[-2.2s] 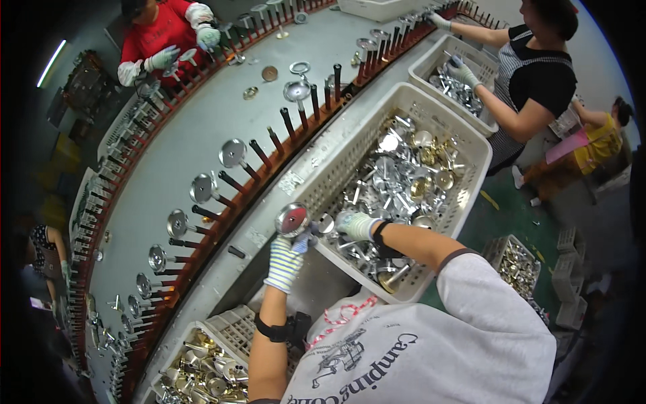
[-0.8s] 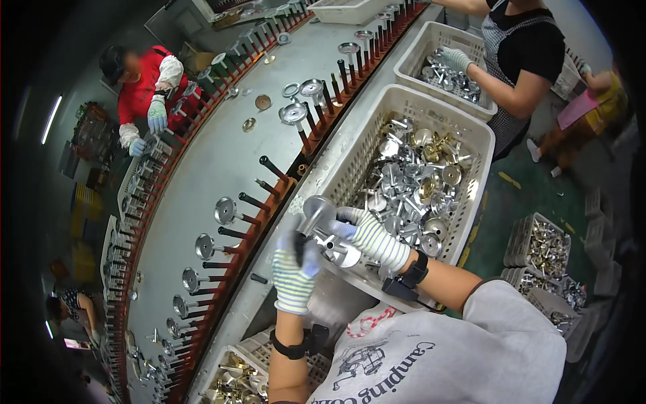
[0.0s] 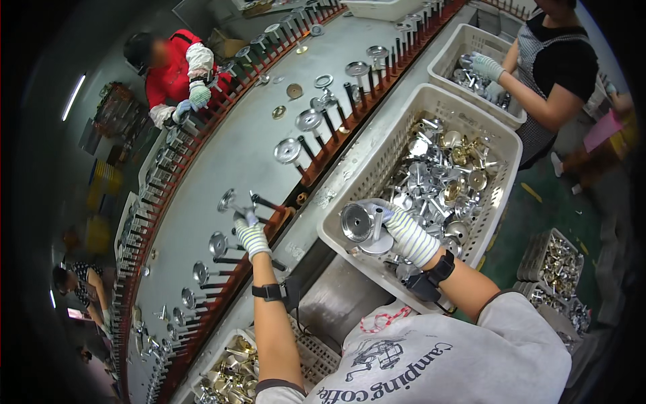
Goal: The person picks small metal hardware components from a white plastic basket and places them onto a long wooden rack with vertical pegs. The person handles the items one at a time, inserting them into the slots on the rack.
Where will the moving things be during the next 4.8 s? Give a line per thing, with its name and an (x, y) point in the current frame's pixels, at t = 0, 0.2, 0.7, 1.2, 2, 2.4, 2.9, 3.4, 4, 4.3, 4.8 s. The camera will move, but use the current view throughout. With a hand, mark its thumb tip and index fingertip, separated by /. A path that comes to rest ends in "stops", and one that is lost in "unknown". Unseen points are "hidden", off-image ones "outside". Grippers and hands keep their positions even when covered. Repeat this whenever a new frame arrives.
silver stemmed metal disc: (227, 200) (230, 224) (222, 250) (222, 250) (222, 250) hidden hidden hidden hidden hidden hidden
silver stemmed metal disc: hidden hidden (365, 220) (359, 214) (240, 201) (220, 265) (220, 265) (220, 265) (220, 265) hidden hidden
silver stemmed metal disc: hidden hidden hidden hidden (355, 208) (355, 212) (332, 216) (258, 190) (254, 230) stops
silver stemmed metal disc: (356, 221) (370, 205) (374, 202) (381, 192) (383, 196) (383, 198) (372, 211) (377, 202) (360, 209) (283, 147) (275, 166)
silver stemmed metal disc: (376, 240) (392, 221) hidden hidden hidden hidden hidden (394, 235) (387, 238) (397, 226) (407, 230)
left hand: (247, 210)/(242, 209) (245, 225)/(241, 225) (335, 230)/(324, 205) (341, 234)/(349, 215) (244, 202)/(247, 202) (256, 227)/(255, 224) (329, 211)/(336, 206) (269, 191)/(264, 194) (359, 221)/(352, 198) (297, 155)/(294, 150) (288, 174)/(281, 170)
right hand: (372, 211)/(361, 203) (382, 202)/(370, 199) (379, 206)/(365, 205) (378, 209)/(367, 206) (380, 209)/(373, 215) (380, 215)/(371, 214) (372, 227)/(358, 220) (366, 223)/(359, 219) (364, 208)/(352, 223) (371, 199)/(354, 220) (372, 201)/(359, 220)

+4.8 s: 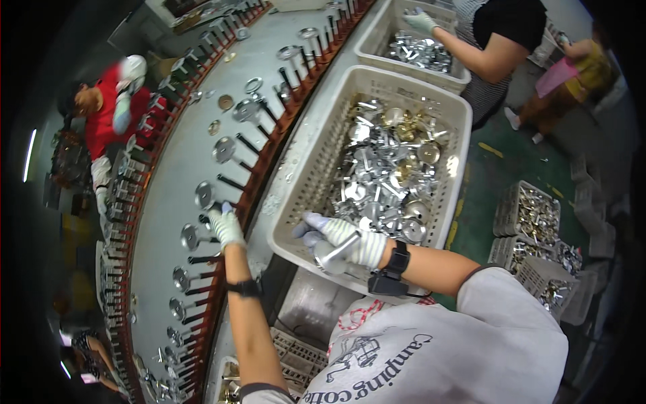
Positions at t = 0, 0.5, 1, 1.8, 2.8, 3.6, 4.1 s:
silver stemmed metal disc: (205, 195) (195, 236) (195, 236) (195, 236) hidden hidden hidden
silver stemmed metal disc: (330, 257) (315, 287) (284, 290) (198, 340) (171, 261) (159, 320) (159, 320)
silver stemmed metal disc: hidden hidden hidden hidden (277, 212) (237, 249) (182, 244)
silver stemmed metal disc: hidden hidden hidden hidden hidden (277, 253) (284, 237)
left hand: (223, 198)/(217, 195) (323, 276)/(324, 267) (313, 275)/(317, 264) (247, 300)/(249, 284) (193, 257)/(190, 258) (263, 239)/(257, 225) (197, 243)/(190, 238)
right hand: (306, 213)/(298, 235) (288, 259)/(288, 242) (397, 192)/(378, 177) (387, 216)/(393, 200) (308, 196)/(290, 205) (292, 222)/(281, 222) (296, 216)/(287, 218)

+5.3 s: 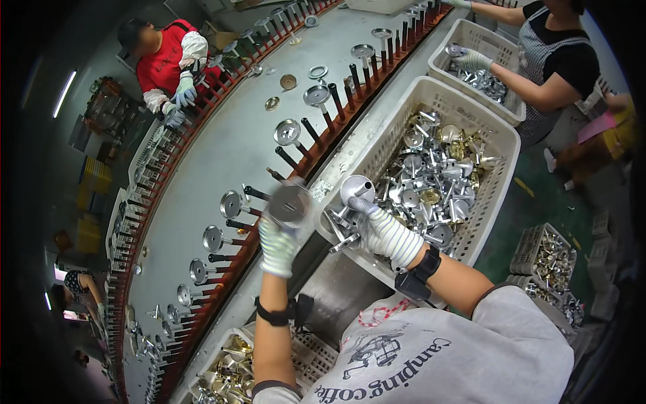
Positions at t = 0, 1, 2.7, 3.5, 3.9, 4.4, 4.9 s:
silver stemmed metal disc: (290, 205) (246, 189) (246, 189) hidden hidden hidden hidden
silver stemmed metal disc: (357, 191) (298, 199) (222, 221) (222, 221) (222, 221) hidden hidden
silver stemmed metal disc: (345, 222) (341, 216) (322, 219) (265, 156) (251, 189) stops
silver stemmed metal disc: hidden (371, 225) (375, 204) (388, 189) (333, 220) (280, 251) (251, 249)
left hand: (299, 207)/(294, 188) (308, 192)/(309, 188) (320, 222)/(315, 207) (285, 164)/(279, 170) (299, 232)/(309, 232) (273, 272)/(283, 272) (274, 270)/(280, 256)
right hand: (353, 201)/(340, 204) (347, 214)/(339, 205) (344, 217)/(340, 200) (356, 208)/(349, 192) (354, 207)/(343, 186) (391, 211)/(385, 189) (391, 225)/(383, 218)

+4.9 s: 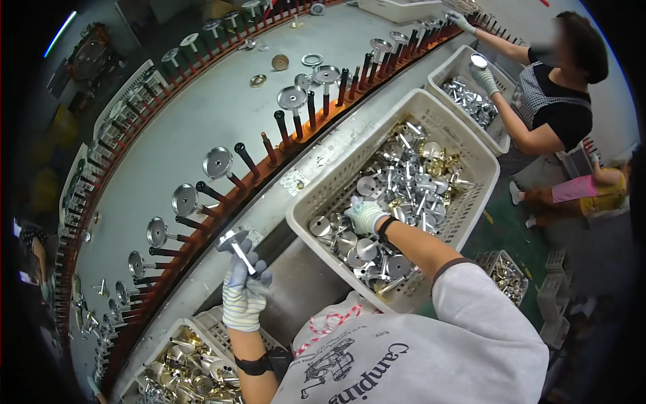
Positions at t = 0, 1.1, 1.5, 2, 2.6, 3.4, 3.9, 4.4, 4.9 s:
silver stemmed metal disc: (232, 239) (176, 221) (176, 221) (176, 221) (176, 221) hidden hidden hidden hidden
silver stemmed metal disc: hidden (342, 199) (317, 218) (315, 202) (201, 176) (194, 193) stops
silver stemmed metal disc: hidden (373, 211) (344, 227) (339, 232) (343, 226) (286, 186) (220, 160) (142, 259) (142, 259)
silver stemmed metal disc: hidden hidden hidden hidden hidden (403, 171) (396, 176) (283, 215) (257, 251)
left hand: (238, 261)/(244, 245) (288, 228)/(282, 211) (315, 229)/(319, 211) (315, 217)/(305, 199) (209, 187)/(204, 181) (293, 202)/(289, 187) (247, 167)/(238, 165) (282, 236)/(294, 231) (261, 272)/(265, 270)
right hand: (360, 225)/(352, 217) (374, 195)/(353, 179) (351, 219)/(329, 197) (343, 220)/(327, 198) (349, 214)/(336, 196) (378, 188)/(373, 168) (372, 187)/(368, 168) (352, 221)/(336, 206) (342, 242)/(325, 222)

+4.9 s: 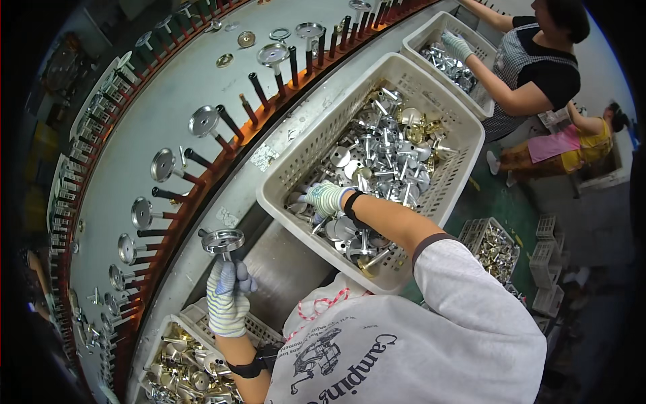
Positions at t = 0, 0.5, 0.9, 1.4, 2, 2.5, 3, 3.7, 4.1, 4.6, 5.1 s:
silver stemmed metal disc: (222, 240) (206, 225) (153, 168) (108, 266) (108, 266) (108, 266) (108, 266) hidden hidden hidden hidden
silver stemmed metal disc: hidden hidden hidden (345, 124) (317, 142) (181, 134) (182, 121) (182, 121) (182, 121) (182, 121) hidden
gold stemmed metal disc: hidden hidden hidden (411, 137) (378, 159) (406, 148) (369, 147) (371, 157) (261, 156) (142, 189) (127, 217)
silver stemmed metal disc: hidden hidden hidden (338, 169) (319, 191) (332, 187) (312, 181) (308, 201) (281, 230) (300, 302) (300, 302)
silver stemmed metal disc: hidden hidden hidden hidden hidden hidden hidden hidden (305, 177) (306, 178) (294, 195)
silver stemmed metal disc: hidden hidden hidden hidden hidden hidden hidden hidden (319, 194) (317, 192) (307, 209)
left hand: (226, 263)/(232, 260) (211, 248)/(222, 233) (176, 164)/(177, 161) (181, 189)/(173, 187) (305, 160)/(295, 136) (196, 144)/(188, 146) (273, 174)/(250, 148) (328, 185)/(315, 164) (241, 159)/(249, 153) (171, 178)/(159, 171) (144, 205)/(146, 197)
right hand: (319, 220)/(300, 200) (319, 223)/(301, 206) (331, 203)/(320, 194) (350, 151)/(329, 149) (336, 163)/(321, 166) (338, 159)/(313, 161) (338, 157)/(316, 161) (322, 163)/(305, 164) (318, 167)/(301, 170) (327, 160)/(305, 168) (319, 173)/(298, 180)

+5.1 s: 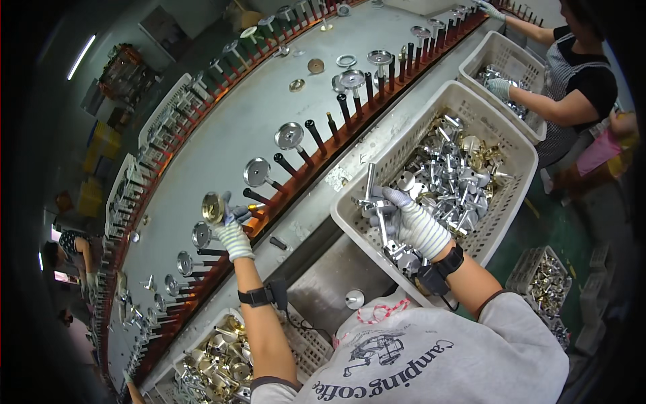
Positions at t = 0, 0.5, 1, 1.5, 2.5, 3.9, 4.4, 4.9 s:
gold stemmed metal disc: (213, 208) (189, 261) (189, 261) (189, 261) (189, 261) hidden hidden hidden
silver stemmed metal disc: (370, 202) (356, 213) (247, 164) (244, 190) (244, 190) hidden hidden hidden
silver stemmed metal disc: (381, 212) (392, 212) (391, 204) (392, 189) (277, 199) (196, 261) stops
silver stemmed metal disc: hidden hidden hidden hidden hidden (364, 197) (255, 156) (247, 186)
silver stemmed metal disc: hidden hidden hidden hidden hidden (374, 225) (380, 190) (359, 188)
left hand: (227, 201)/(229, 195) (290, 218)/(283, 204) (266, 172)/(260, 172) (347, 216)/(335, 198) (290, 212)/(294, 205) (358, 220)/(349, 208) (273, 164)/(272, 164) (347, 209)/(341, 194)
right hand: (389, 188)/(371, 193) (377, 199)/(356, 207) (387, 192)/(363, 197) (387, 190)/(368, 177) (371, 228)/(360, 213) (374, 210)/(361, 189) (387, 194)/(381, 170) (368, 202)/(360, 176)

